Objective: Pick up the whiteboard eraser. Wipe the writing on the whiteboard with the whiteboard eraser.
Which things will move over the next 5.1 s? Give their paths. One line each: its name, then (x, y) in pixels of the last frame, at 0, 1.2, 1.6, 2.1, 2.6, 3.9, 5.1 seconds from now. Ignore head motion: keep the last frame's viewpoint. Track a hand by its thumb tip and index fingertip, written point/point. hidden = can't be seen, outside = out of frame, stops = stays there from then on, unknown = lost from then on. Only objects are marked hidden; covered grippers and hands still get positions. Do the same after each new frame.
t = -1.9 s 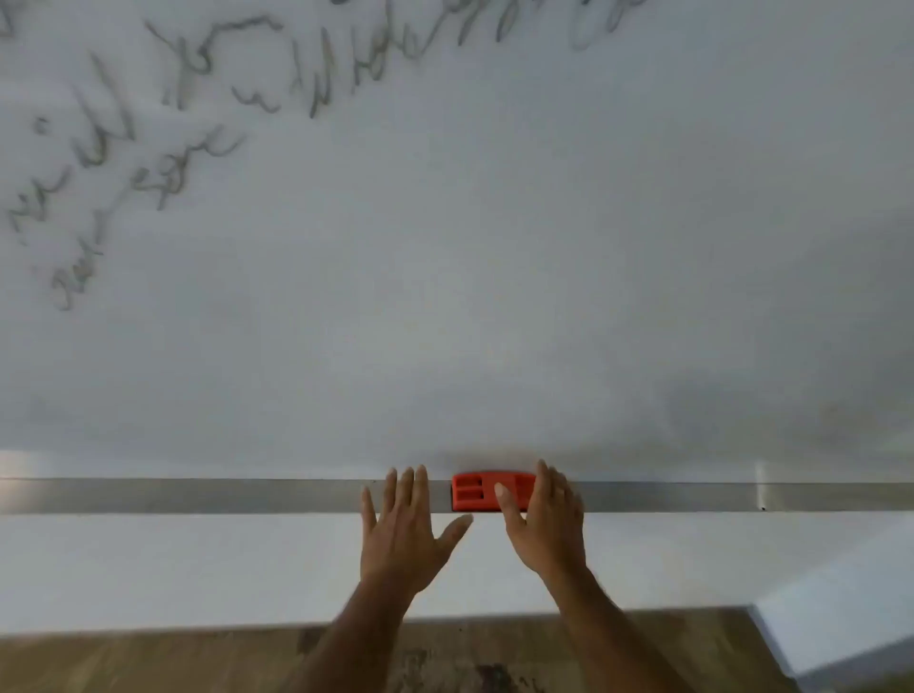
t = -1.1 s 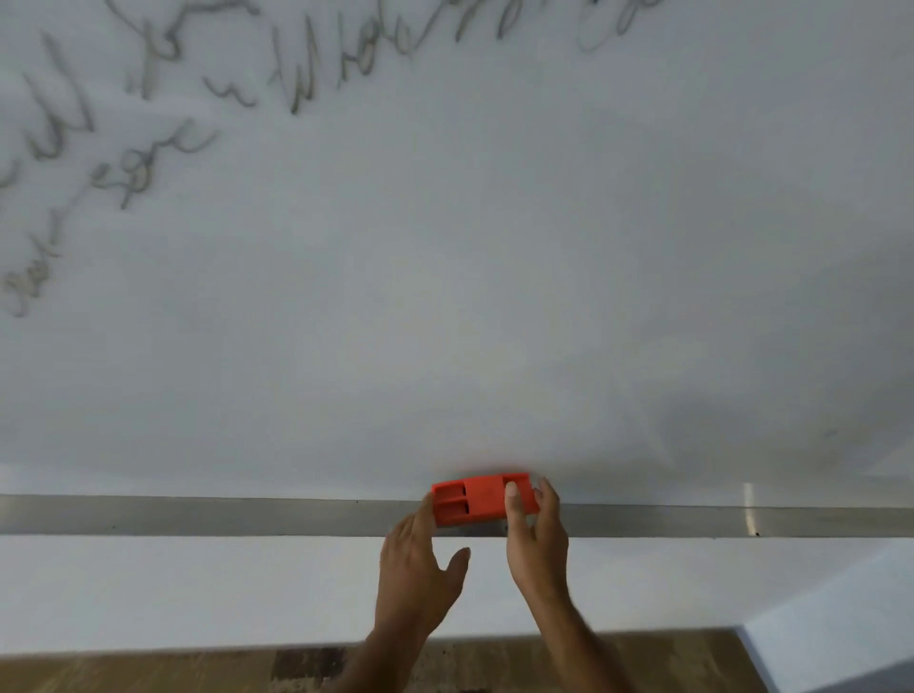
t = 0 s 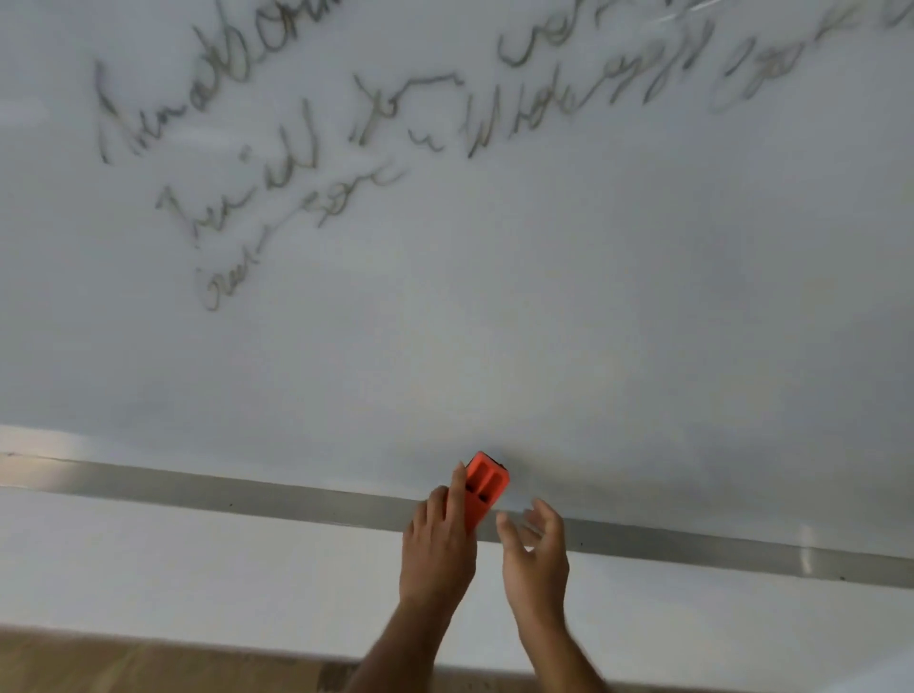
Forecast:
red whiteboard eraser: (471, 499) outside outside outside outside outside outside
left hand: (475, 520)/(452, 462) (66, 10)/outside outside outside outside outside outside
right hand: (499, 510)/(528, 496) outside outside outside outside outside outside

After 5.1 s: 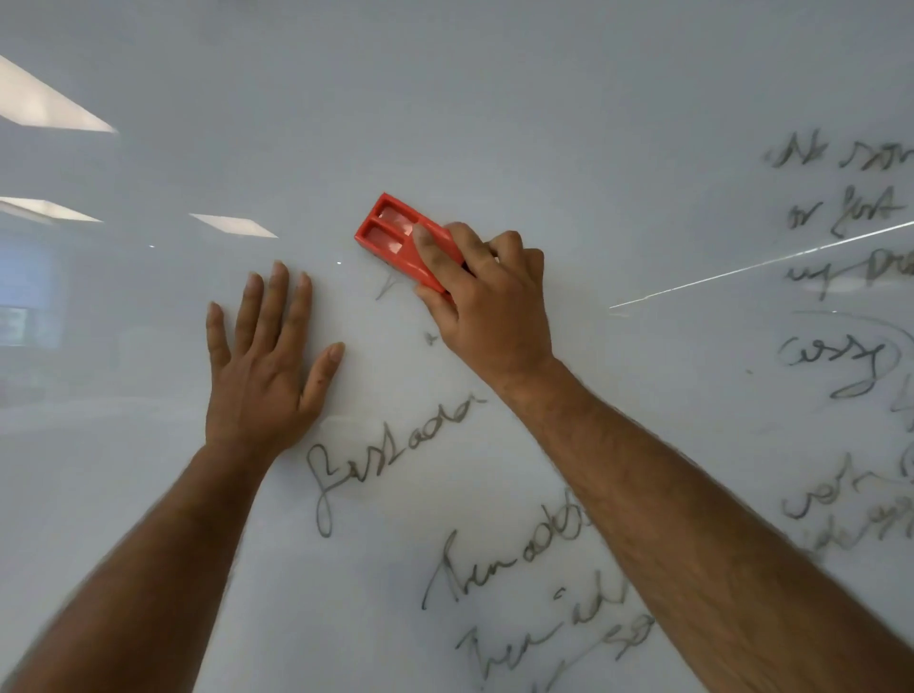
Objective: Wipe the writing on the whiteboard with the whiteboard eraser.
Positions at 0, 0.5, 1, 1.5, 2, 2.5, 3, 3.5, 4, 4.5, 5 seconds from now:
red whiteboard eraser: (414, 247) (340, 450) (354, 527) (518, 371) (440, 670) outside (567, 532) (634, 466) (657, 678) (813, 504) outside
left hand: (326, 347)/(290, 279) (253, 405)/(246, 344) (261, 428)/(239, 364) (326, 430)/(308, 367) (410, 426)/(392, 361) (491, 432)/(473, 364) (492, 433)/(476, 368) (506, 425)/(485, 361) (623, 424)/(610, 355) (681, 404)/(666, 332) (732, 396)/(705, 325)
right hand: (426, 285)/(432, 227) (357, 474)/(337, 438) (384, 523)/(347, 507) (506, 418)/(524, 371) (477, 683)/(436, 659) outside (594, 541)/(564, 519) (645, 507)/(642, 466) (701, 687)/(646, 673) (842, 523)/(836, 487) outside

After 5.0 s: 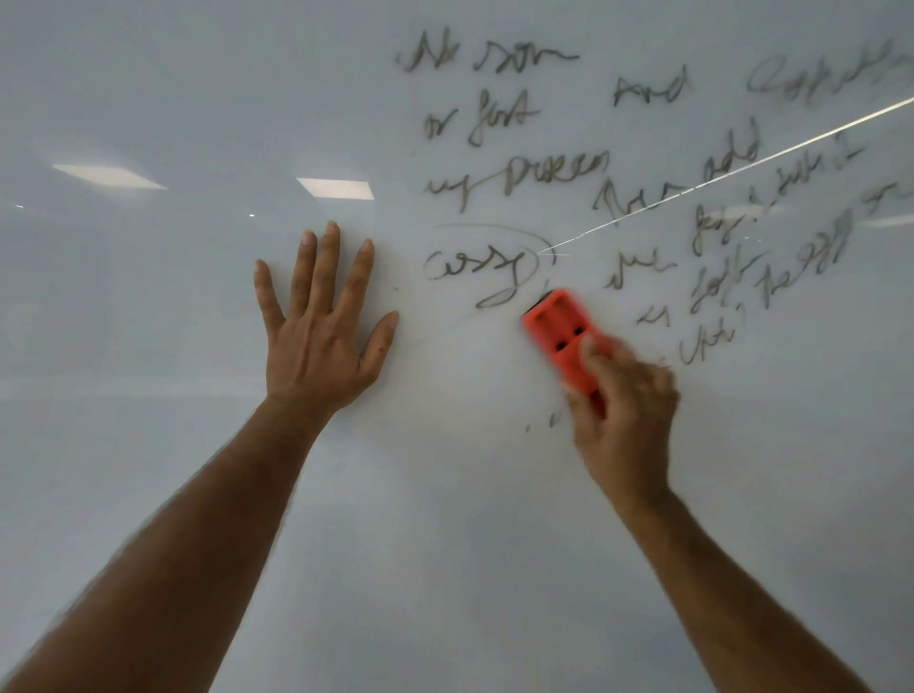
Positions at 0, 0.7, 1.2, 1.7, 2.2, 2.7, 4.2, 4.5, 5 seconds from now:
red whiteboard eraser: (574, 350) (475, 250) (550, 215) (631, 176) (641, 274) (715, 340) (518, 192) (748, 212) (489, 349)
left hand: (384, 311)/(353, 242) (331, 222)/(304, 167) (310, 212)/(281, 152) (321, 214)/(284, 157) (368, 198)/(308, 141) (370, 201)/(307, 137) (336, 208)/(297, 147) stops
right hand: (570, 382)/(583, 343) (471, 295)/(481, 248) (549, 248)/(570, 198) (644, 211)/(674, 164) (633, 306)/(658, 267) (716, 364)/(734, 328) (528, 227)/(531, 175) (724, 240)/(771, 205) (498, 376)/(497, 338)

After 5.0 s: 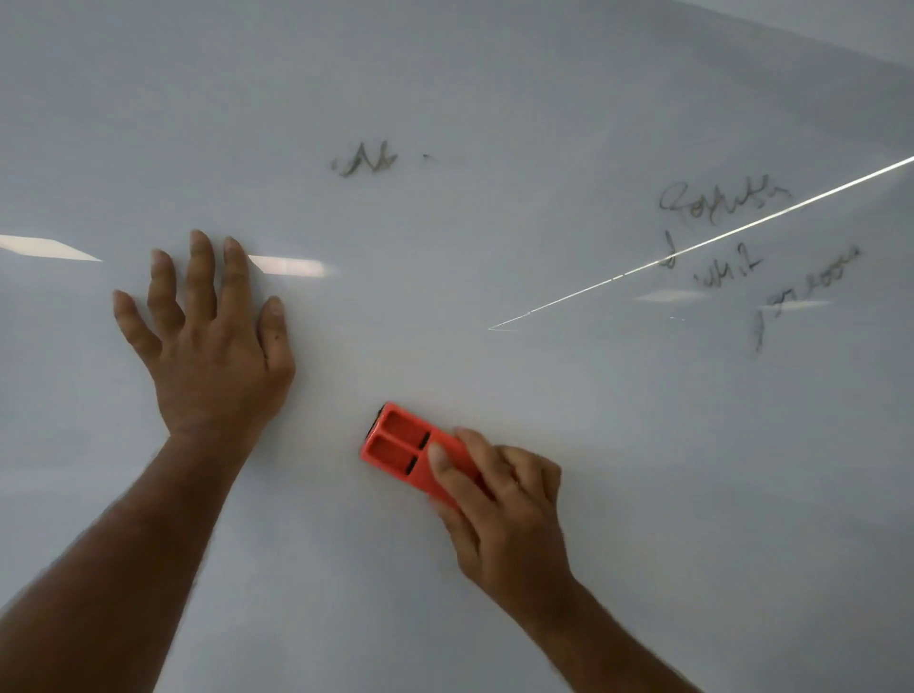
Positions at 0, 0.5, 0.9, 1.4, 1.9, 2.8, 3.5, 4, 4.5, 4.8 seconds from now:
red whiteboard eraser: (426, 459) (533, 295) (477, 165) (325, 216) (505, 262) (781, 284) (824, 266) (879, 230) (755, 177) (592, 232)
left hand: (263, 304)/(216, 244) (272, 308)/(223, 246) (274, 306)/(222, 244) (273, 305)/(218, 243) (302, 318)/(251, 252) (575, 347)/(542, 283) (603, 340)/(580, 281) (609, 342)/(582, 282) (603, 338)/(580, 279) (606, 337)/(563, 276)
right hand: (437, 490)/(434, 446) (529, 318)/(547, 272) (466, 193)/(495, 144) (341, 257)/(340, 199) (525, 294)/(529, 247) (769, 312)/(796, 274) (825, 290)/(847, 251) (861, 245)/(896, 225) (736, 203)/(763, 161) (604, 268)/(599, 218)

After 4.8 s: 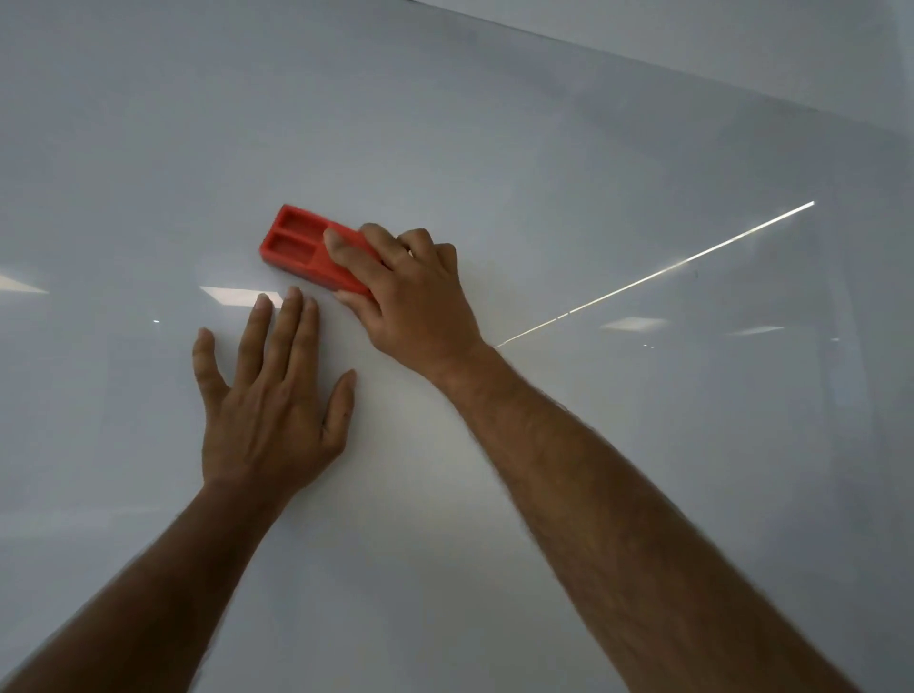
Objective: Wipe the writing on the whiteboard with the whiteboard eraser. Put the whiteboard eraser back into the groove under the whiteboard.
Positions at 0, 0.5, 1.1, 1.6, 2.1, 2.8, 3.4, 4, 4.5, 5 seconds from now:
red whiteboard eraser: (323, 253) (636, 260) (469, 422) (615, 505) (293, 631) outside outside outside outside outside
left hand: (340, 373)/(295, 303) (339, 375)/(297, 305) (335, 378)/(305, 310) (267, 436)/(253, 360) (222, 467)/(212, 389) outside outside outside outside outside
right hand: (342, 293)/(335, 236) (643, 297)/(669, 263) (468, 472)/(479, 426) (604, 534)/(631, 500) (315, 674)/(310, 624) outside outside outside outside outside

